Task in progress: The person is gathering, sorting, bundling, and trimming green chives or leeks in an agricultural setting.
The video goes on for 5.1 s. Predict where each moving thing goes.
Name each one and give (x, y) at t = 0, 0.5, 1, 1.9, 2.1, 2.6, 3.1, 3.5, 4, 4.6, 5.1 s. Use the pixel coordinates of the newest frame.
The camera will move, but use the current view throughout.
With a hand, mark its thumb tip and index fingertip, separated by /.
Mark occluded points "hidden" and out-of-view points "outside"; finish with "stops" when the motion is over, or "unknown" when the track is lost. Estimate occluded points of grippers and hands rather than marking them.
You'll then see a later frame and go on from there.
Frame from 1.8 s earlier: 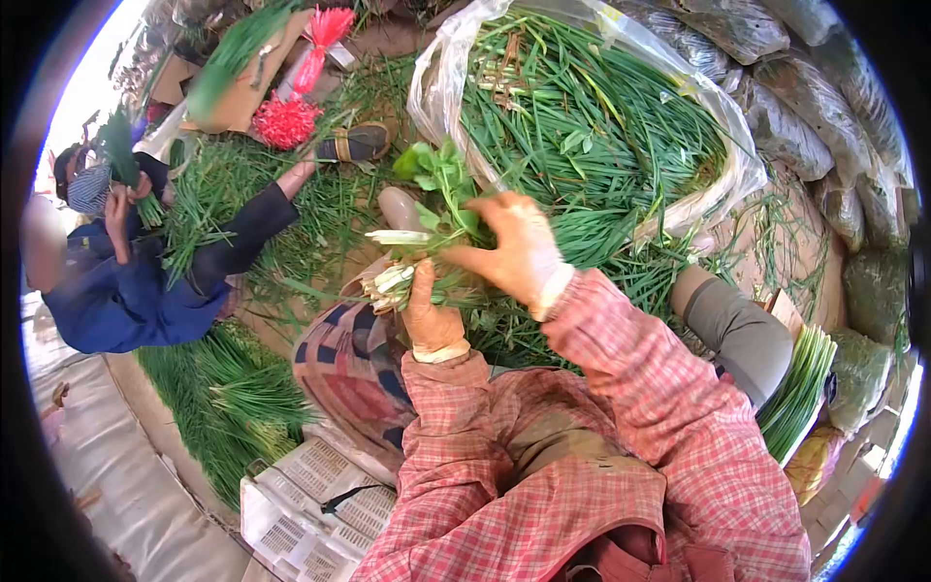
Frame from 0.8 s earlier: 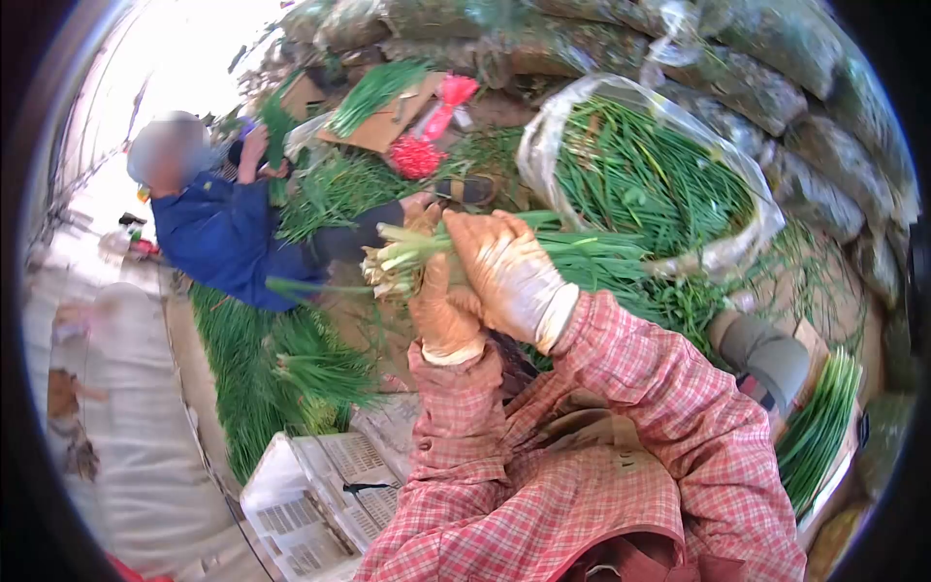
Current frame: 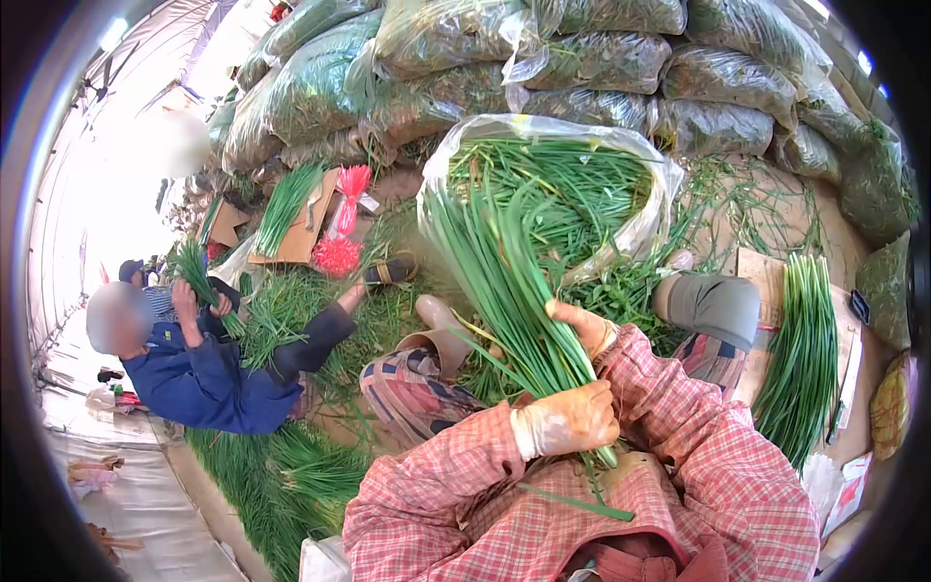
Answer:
bunch of green chives: (516, 298) (540, 237) (474, 298) (500, 287) (486, 286) (402, 364) (369, 395) (336, 393) (414, 398) (433, 394) (432, 399)
left hand: (600, 431)/(599, 423) (475, 369)/(461, 319) (430, 269)/(441, 237) (495, 252)/(509, 231) (469, 251)/(480, 248) (276, 349)/(304, 375) (218, 399)/(241, 420) (175, 413)/(195, 434) (212, 338)/(229, 337) (304, 427)/(315, 424) (312, 436)/(326, 431)
right hand: (557, 300)/(502, 316) (587, 320)/(555, 294) (551, 357)/(516, 313) (633, 282)/(639, 248) (619, 282)/(632, 241) (480, 381)/(461, 318) (517, 364)/(514, 348) (631, 314)/(628, 305) (483, 301)/(454, 334) (581, 342)/(581, 349) (573, 357)/(578, 334)

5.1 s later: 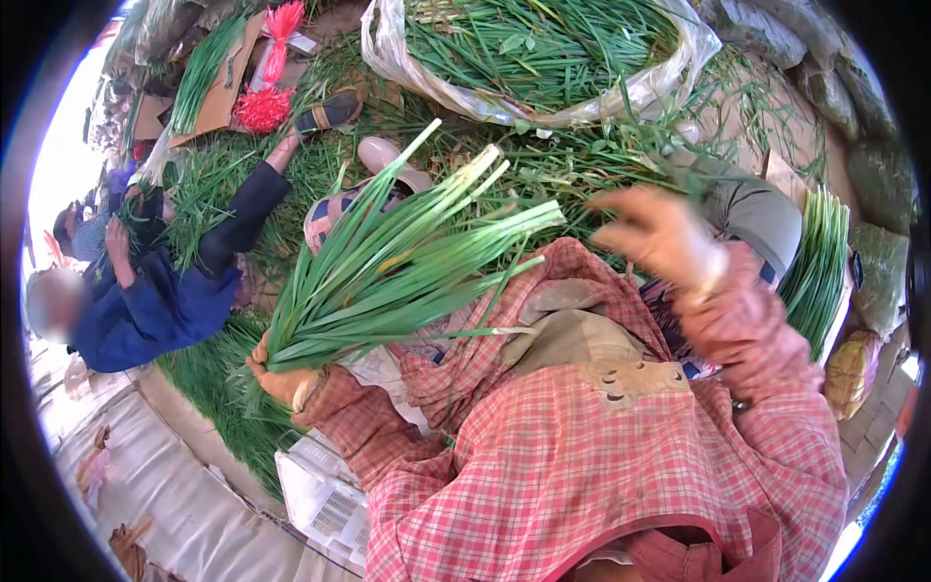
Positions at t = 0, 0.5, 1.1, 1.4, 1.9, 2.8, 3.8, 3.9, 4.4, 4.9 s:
bunch of green chives: (386, 276) (387, 273) (388, 280) (369, 281) (374, 285) (383, 284) (344, 297) (345, 286) (327, 209) (358, 309)
yellow withered chive leaf: hidden hidden hidden (410, 262) (397, 270) (403, 272) (674, 263) (596, 203) hidden hidden
left hand: (248, 355)/(262, 346) (250, 353)/(261, 351) (241, 350)/(253, 354) (230, 349)/(244, 352) (231, 336)/(247, 336) (238, 350)/(252, 348) (189, 357)/(214, 357) (172, 351)/(200, 357) unknown
right hand: (601, 241)/(604, 206) (667, 177)/(680, 136) (573, 176)/(590, 155) (466, 225)/(463, 223) (655, 178)/(652, 151) (539, 222)/(536, 207) (645, 210)/(653, 197) (614, 205)/(634, 181) (539, 181)/(527, 168) (508, 229)/(508, 231)

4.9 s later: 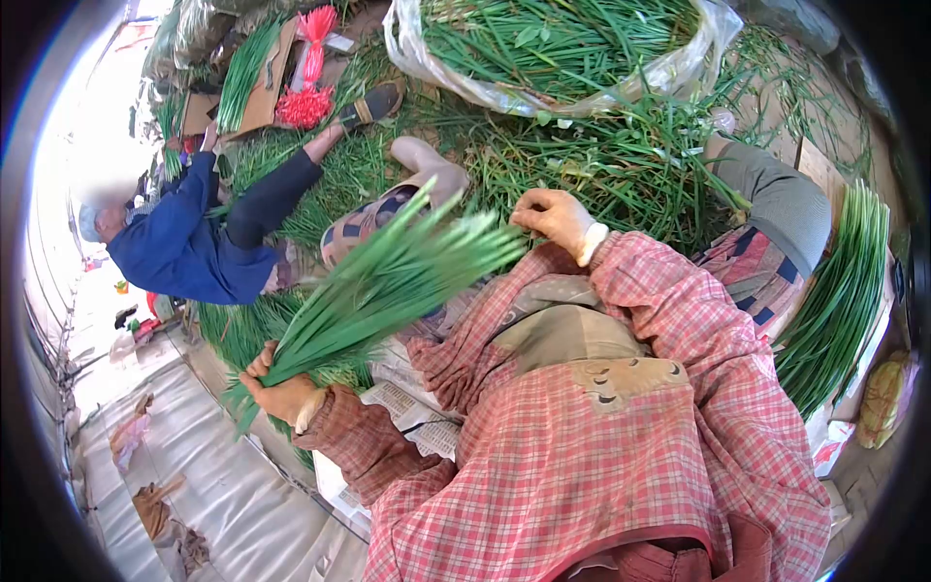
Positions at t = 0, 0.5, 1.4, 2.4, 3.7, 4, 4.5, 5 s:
bunch of green chives: (378, 291) (393, 301) (433, 285) (441, 297) (425, 296) (366, 319) (333, 334) (368, 320)
single chive stalk: hidden hidden hidden (461, 350) (612, 103) (268, 281) (322, 354) (350, 332)
left hand: (239, 370)/(256, 374) (284, 386)/(297, 392) (303, 337)/(317, 350) (323, 334)/(336, 335) (298, 343)/(308, 347) (272, 332)/(286, 307) (271, 309)/(276, 289) (282, 317)/(281, 300)
right hand: (515, 219)/(517, 220) (462, 264)/(463, 250) (534, 241)/(544, 240) (529, 367)/(517, 359) (723, 146)/(692, 132) (366, 324)/(336, 328) (337, 317)/(343, 310) (688, 115)/(669, 83)

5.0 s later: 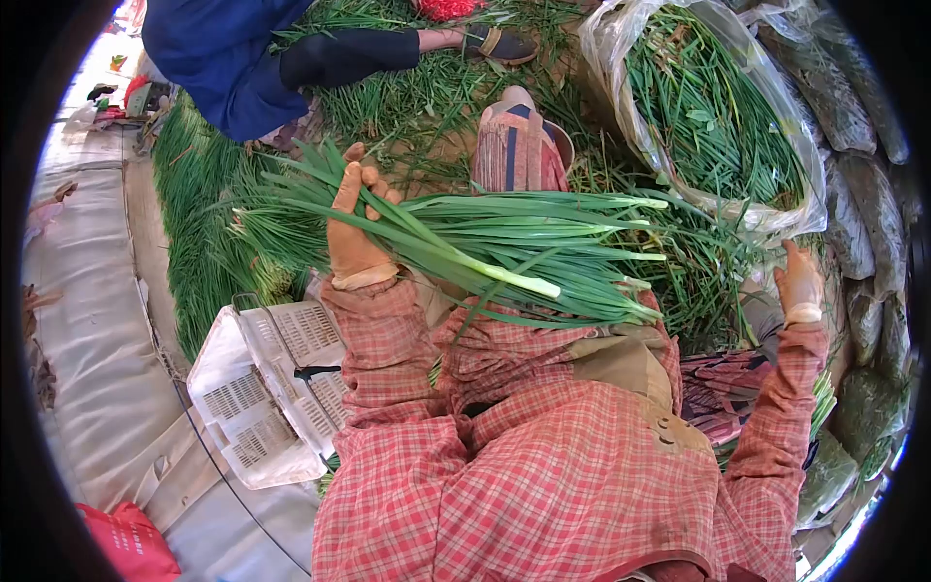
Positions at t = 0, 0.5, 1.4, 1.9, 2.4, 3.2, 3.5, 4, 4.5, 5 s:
bunch of green chives: (465, 244) (468, 252) (841, 279) (828, 290) (618, 234) (523, 266) (517, 271) (519, 279) stops
single chive stalk: (429, 244) (470, 226) hidden hidden hidden hidden hidden hidden hidden hidden
left hand: (352, 169)/(360, 148) (330, 182)/(342, 173) (843, 404)/(844, 374) (763, 368)/(758, 231) (526, 338)/(527, 310) (439, 366)/(445, 353) (434, 361)/(438, 345) stops
right hand: (783, 269)/(787, 242) (617, 263)/(617, 254) (817, 240)/(792, 201) (828, 311)/(816, 244) (608, 281)/(580, 221) (715, 159)/(702, 164) (732, 208)/(757, 193) (643, 217)/(640, 233) (775, 221)/(783, 214) (638, 260)/(637, 254)

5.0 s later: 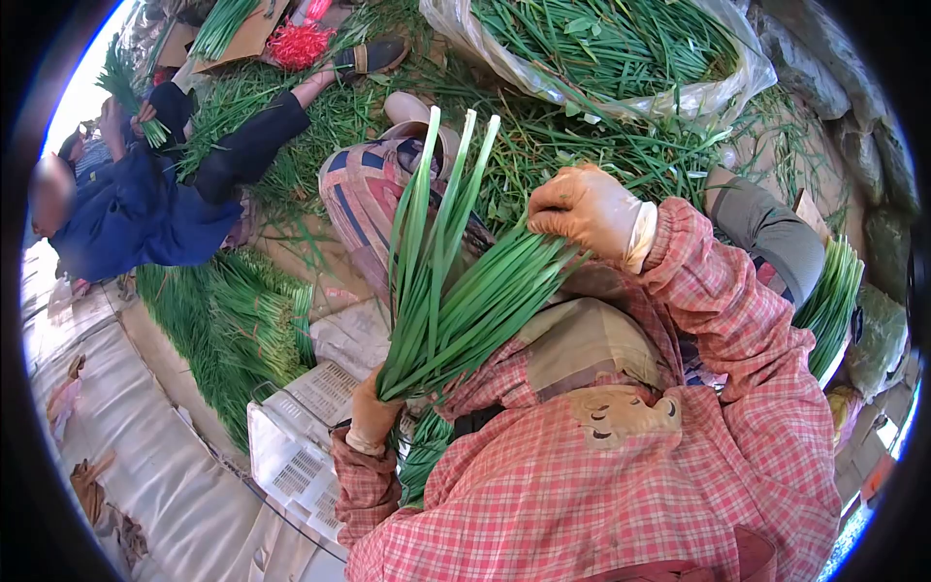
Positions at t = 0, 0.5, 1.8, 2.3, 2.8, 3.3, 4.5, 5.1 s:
bunch of green chives: (458, 291) (461, 290) (406, 288) (405, 281) (398, 283) (400, 287) (404, 275) (411, 278)
left hand: (410, 387)/(408, 371) (408, 393)/(407, 370) (414, 387)/(426, 372) (414, 389)/(427, 377) (407, 382)/(428, 372) (409, 381)/(430, 375) (416, 396)/(446, 381) (418, 391)/(447, 376)
right hand: (536, 229)/(539, 219) (701, 122)/(705, 119) (539, 162)/(528, 144) (531, 142)/(540, 143) (426, 188)/(420, 182) (681, 75)/(686, 62) (463, 342)/(468, 331) (437, 204)/(436, 162)

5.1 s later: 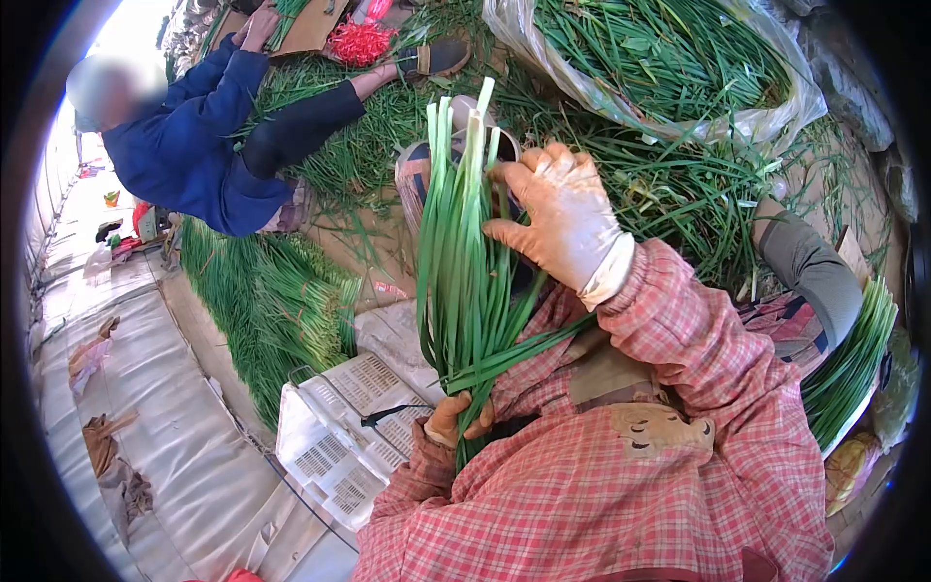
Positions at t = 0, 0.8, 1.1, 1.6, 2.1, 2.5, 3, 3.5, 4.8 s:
bunch of green chives: (465, 284) (473, 277) (476, 269) (479, 271) (541, 249) (708, 214) (865, 212) (749, 265) (740, 323)
left hand: (460, 393)/(489, 382) (463, 397)/(492, 394) (465, 391)/(494, 387) (470, 391)/(494, 385) (508, 355)/(501, 323) (619, 355)/(641, 300) (723, 202)/(695, 120) (760, 207)/(779, 172) (756, 224)/(766, 218)
right hand: (501, 217)/(503, 177) (720, 56)/(724, 43) (647, 295)/(649, 272) (532, 321)/(540, 318) (581, 267)/(521, 262) (724, 218)/(666, 186) (853, 291)/(839, 223) (820, 315)/(817, 217) (690, 248)/(653, 159)

